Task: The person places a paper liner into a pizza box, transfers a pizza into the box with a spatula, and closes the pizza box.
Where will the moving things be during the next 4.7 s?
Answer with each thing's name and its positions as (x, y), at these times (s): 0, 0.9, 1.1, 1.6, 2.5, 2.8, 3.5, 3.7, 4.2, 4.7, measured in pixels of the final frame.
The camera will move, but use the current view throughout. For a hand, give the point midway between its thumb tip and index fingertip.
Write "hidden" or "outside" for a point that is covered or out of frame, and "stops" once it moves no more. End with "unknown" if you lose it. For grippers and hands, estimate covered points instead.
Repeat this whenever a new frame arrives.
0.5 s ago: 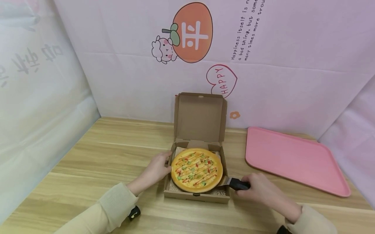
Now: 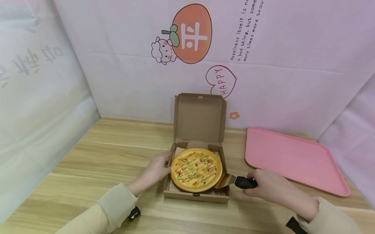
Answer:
metal spatula with black handle: (232, 180) (249, 184) (251, 183) (255, 184) (261, 186) (258, 182) (255, 177) (258, 174) (265, 168) (273, 165)
right hand: (249, 190) (272, 193) (276, 192) (282, 192) (285, 197) (280, 195) (272, 187) (274, 184) (279, 179) (287, 175)

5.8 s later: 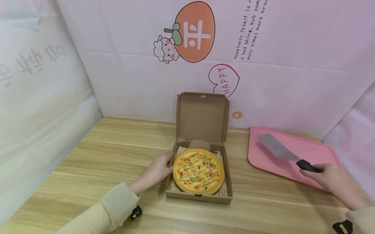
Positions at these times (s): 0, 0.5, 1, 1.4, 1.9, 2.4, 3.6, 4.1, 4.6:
metal spatula with black handle: (294, 159) (299, 158) (302, 160) stops
right hand: (308, 170) (313, 173) (316, 171) (314, 174) (316, 176) (315, 166) (245, 155) (233, 143) (230, 132)

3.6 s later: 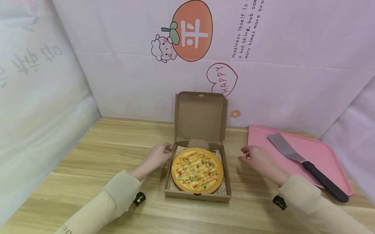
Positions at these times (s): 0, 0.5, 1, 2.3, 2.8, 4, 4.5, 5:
cardboard pizza box: (199, 148) (199, 148) (199, 147) (199, 150) (198, 155) (198, 158) (198, 163) (198, 169)
left hand: (175, 149) (175, 139) (175, 130) (180, 132) (181, 137) (177, 142) (176, 143) (178, 145)
right hand: (244, 154) (232, 142) (229, 131) (225, 131) (226, 137) (224, 136) unknown

